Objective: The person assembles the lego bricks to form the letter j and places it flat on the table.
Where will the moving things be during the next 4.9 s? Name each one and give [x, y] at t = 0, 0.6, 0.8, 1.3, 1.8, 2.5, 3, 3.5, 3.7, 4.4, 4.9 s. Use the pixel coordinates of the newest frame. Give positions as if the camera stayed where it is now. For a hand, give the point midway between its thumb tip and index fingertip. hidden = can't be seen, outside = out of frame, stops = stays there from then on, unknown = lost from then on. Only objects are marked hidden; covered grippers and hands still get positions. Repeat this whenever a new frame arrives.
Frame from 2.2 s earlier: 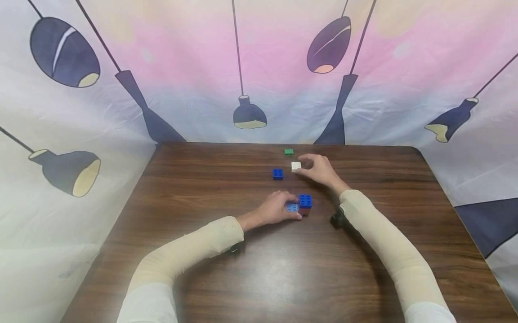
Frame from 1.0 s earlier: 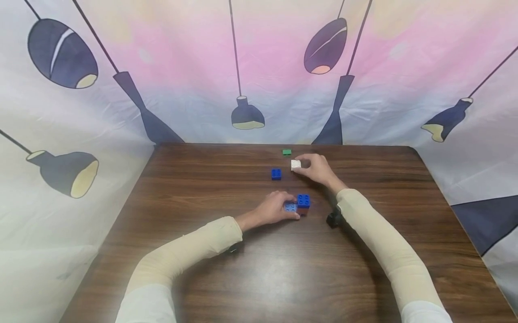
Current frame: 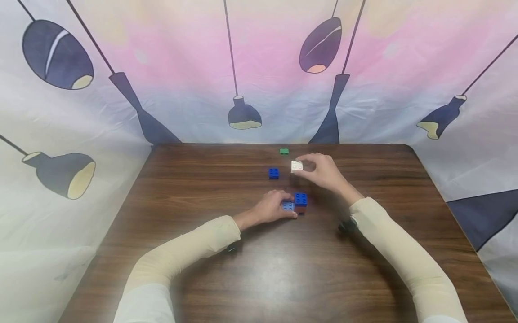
white square lego brick: [297, 166] [300, 172] [302, 174] [305, 185] [303, 192] stops
right hand: [288, 166] [293, 172] [296, 173] [298, 185] [296, 193] [294, 196] [294, 197] [294, 198] [295, 199] [295, 193] [299, 178]

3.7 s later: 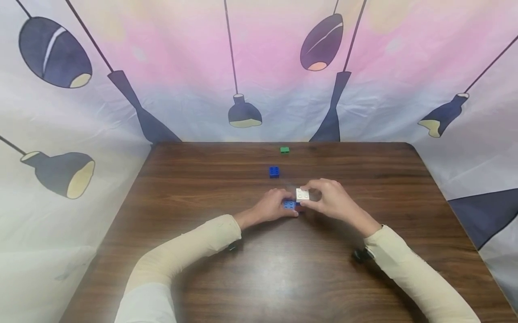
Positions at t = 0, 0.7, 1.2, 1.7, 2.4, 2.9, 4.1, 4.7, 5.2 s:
dark blue square lego brick: [274, 172] [274, 172] [274, 172] [274, 172] [274, 172] [274, 172] [278, 171] [286, 165] [292, 163]
right hand: [295, 198] [296, 192] [300, 176] [293, 172] [279, 170] [271, 171] [271, 171] [280, 163] [285, 162]

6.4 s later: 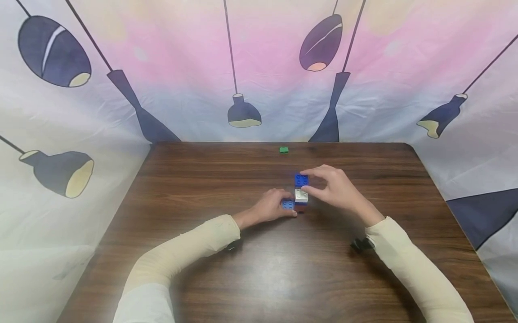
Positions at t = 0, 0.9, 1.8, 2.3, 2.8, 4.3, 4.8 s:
white square lego brick: [301, 196] [301, 196] [301, 196] [301, 196] [299, 200] [299, 198] [299, 184]
dark blue square lego brick: [301, 180] [302, 190] [302, 191] [302, 191] [302, 191] [302, 188] [301, 175]
left hand: [290, 208] [290, 208] [290, 208] [290, 207] [290, 208] [272, 204] [273, 199]
right hand: [295, 182] [296, 190] [296, 193] [296, 193] [294, 195] [297, 191] [296, 177]

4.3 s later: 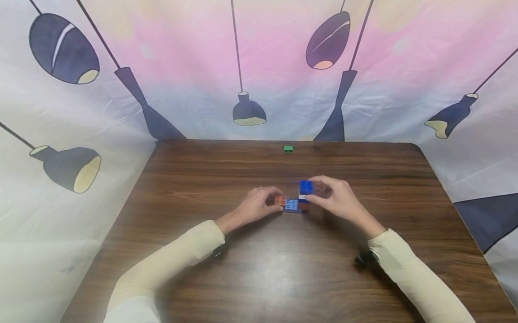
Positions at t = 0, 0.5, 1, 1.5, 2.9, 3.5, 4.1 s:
white square lego brick: [303, 196] [303, 183] [302, 175] stops
dark blue square lego brick: [306, 188] [305, 174] [303, 168] stops
light blue, orange and blue lego assembly: [295, 205] [295, 201] [295, 197] stops
left hand: [276, 202] [277, 198] [278, 195] [277, 192] [276, 190] [280, 191] [280, 193]
right hand: [302, 190] [301, 176] [299, 171] [297, 171] [296, 172] [298, 158] [290, 149]

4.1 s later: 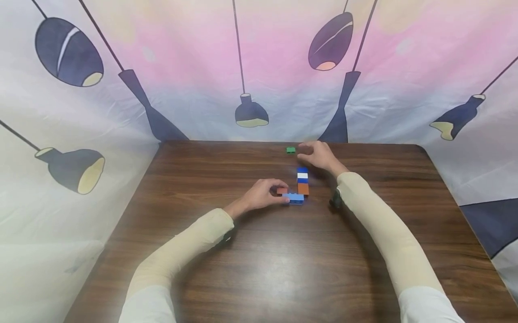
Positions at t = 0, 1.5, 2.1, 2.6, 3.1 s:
small green lego brick: [291, 150] [291, 151] [297, 159] [300, 163] [301, 165]
right hand: [293, 151] [287, 151] [293, 158] [296, 162] [298, 164]

